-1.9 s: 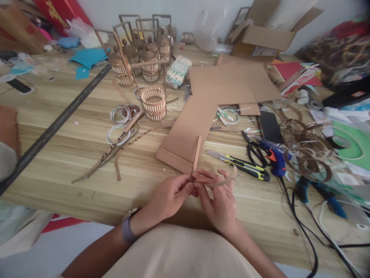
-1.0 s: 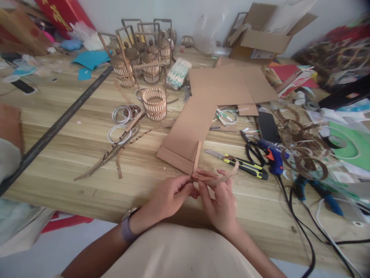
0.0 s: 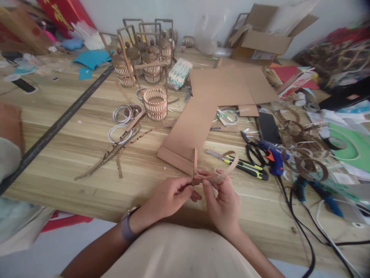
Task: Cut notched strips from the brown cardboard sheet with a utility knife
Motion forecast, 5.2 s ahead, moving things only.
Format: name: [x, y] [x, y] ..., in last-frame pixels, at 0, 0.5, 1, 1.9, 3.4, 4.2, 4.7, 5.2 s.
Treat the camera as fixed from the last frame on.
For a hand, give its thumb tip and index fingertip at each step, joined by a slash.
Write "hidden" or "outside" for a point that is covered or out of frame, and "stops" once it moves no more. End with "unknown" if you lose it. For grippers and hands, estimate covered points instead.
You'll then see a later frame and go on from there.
corrugated cardboard strip: [195, 175] [194, 175] [193, 178] [179, 211] [182, 212] [183, 214] [185, 213] [187, 215]
curled brown paper strip: [232, 166] [231, 167] [227, 166] [220, 167] [221, 163] [226, 164] [222, 167] [228, 164]
left hand: [195, 187]/[203, 189] [196, 184]/[201, 190] [197, 180]/[202, 186] [197, 182]/[199, 190] [196, 183]/[199, 192] [198, 186]/[199, 195] [197, 178]/[198, 190] [198, 181]/[201, 187]

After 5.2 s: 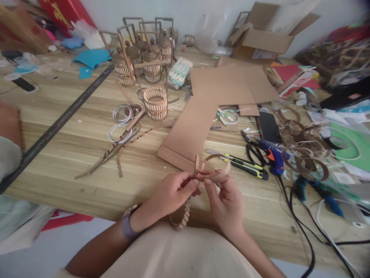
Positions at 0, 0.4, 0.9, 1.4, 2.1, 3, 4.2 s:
corrugated cardboard strip: [187, 214] [186, 215] [186, 218] [187, 220] [187, 223] [188, 224] [188, 229]
curled brown paper strip: [228, 164] [228, 165] [230, 165] [239, 169] [239, 165] [238, 162] [230, 164]

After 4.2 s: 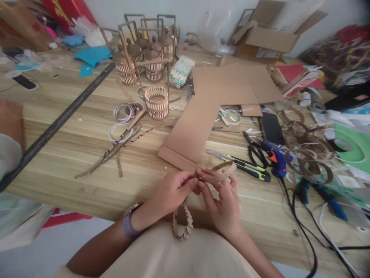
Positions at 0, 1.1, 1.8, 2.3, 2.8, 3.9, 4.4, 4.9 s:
corrugated cardboard strip: [188, 231] [190, 238] [190, 236] [217, 204] [134, 129] [144, 130] stops
curled brown paper strip: [232, 166] [237, 163] [201, 162] [242, 168] [264, 152] hidden hidden hidden
long brown cardboard sheet: [191, 132] [191, 132] [191, 132] [191, 132] [191, 132] [197, 127] [200, 124] [211, 158]
left hand: [201, 179]/[202, 189] [200, 182]/[205, 184] [208, 187]/[202, 198] [209, 235]/[199, 244] [130, 139]/[132, 138] [199, 153]/[186, 137] [204, 151]/[190, 131] [185, 187]/[198, 157]
right hand: [202, 181]/[199, 179] [208, 180]/[205, 178] [209, 173]/[201, 175] [246, 163]/[237, 167] [267, 170]/[257, 169] unknown

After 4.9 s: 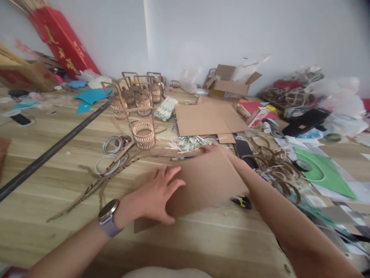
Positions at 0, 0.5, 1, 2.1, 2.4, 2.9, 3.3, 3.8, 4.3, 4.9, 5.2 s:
long brown cardboard sheet: [194, 185] [195, 211] [192, 205] [184, 200] stops
clear plastic ruler: [176, 157] [182, 150] [193, 159] [186, 204] [184, 202] [184, 208] [183, 210] stops
left hand: [169, 221]/[181, 185] [162, 236]/[187, 207] [161, 226]/[180, 187] [153, 206]/[160, 188] [148, 209]/[155, 191] [135, 212]/[143, 212] [133, 216]/[140, 217] [134, 217]/[140, 218] [136, 217]/[139, 217] [137, 216]/[143, 212] [137, 216]/[146, 213]
right hand: [201, 155]/[199, 148] [209, 151]/[207, 152] [229, 172]/[226, 170] [219, 226]/[213, 211] [218, 224]/[209, 207] [225, 223]/[216, 208] [230, 216]/[220, 210] [231, 219]/[220, 212] [229, 220]/[222, 216] stops

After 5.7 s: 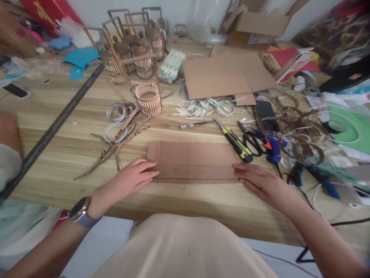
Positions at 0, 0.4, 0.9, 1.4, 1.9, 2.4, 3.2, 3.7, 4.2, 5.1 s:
left hand: [151, 176]/[159, 174] [149, 176]/[158, 174] [156, 179]/[155, 176] [159, 178]/[159, 176] [152, 176]/[162, 174] [146, 176]/[162, 174] [146, 175]/[162, 175] [146, 174]/[163, 175] [154, 171]/[155, 176] [172, 165]/[188, 179]
right hand: [243, 179]/[233, 177] [242, 179]/[233, 176] [242, 179]/[233, 176] [242, 178]/[232, 176] [241, 178]/[234, 175] [240, 177]/[233, 175] [243, 177]/[233, 177] [242, 178]/[233, 176] [242, 177]/[232, 175] [229, 155]/[227, 159]

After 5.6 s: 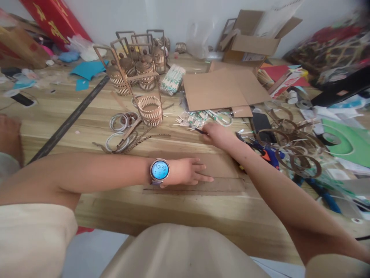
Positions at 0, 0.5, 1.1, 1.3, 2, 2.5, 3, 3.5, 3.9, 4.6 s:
black gel pen: [199, 131] [273, 204] [226, 208] [224, 207] [288, 210] [256, 206] [254, 204] [249, 211] [243, 208] [291, 217]
left hand: [170, 175]/[189, 191] [164, 179]/[192, 188] [168, 179]/[190, 186] [168, 180]/[190, 188] [165, 179]/[187, 187] [168, 181]/[186, 186] [165, 179]/[187, 186] stops
right hand: [206, 134]/[205, 135] [237, 192]/[233, 192] [202, 197]/[199, 197] [200, 196]/[197, 197] [251, 197]/[249, 197] [247, 193]/[234, 190] [245, 192]/[232, 188] [224, 198]/[218, 198] [218, 196]/[214, 198] [253, 198]/[248, 200]

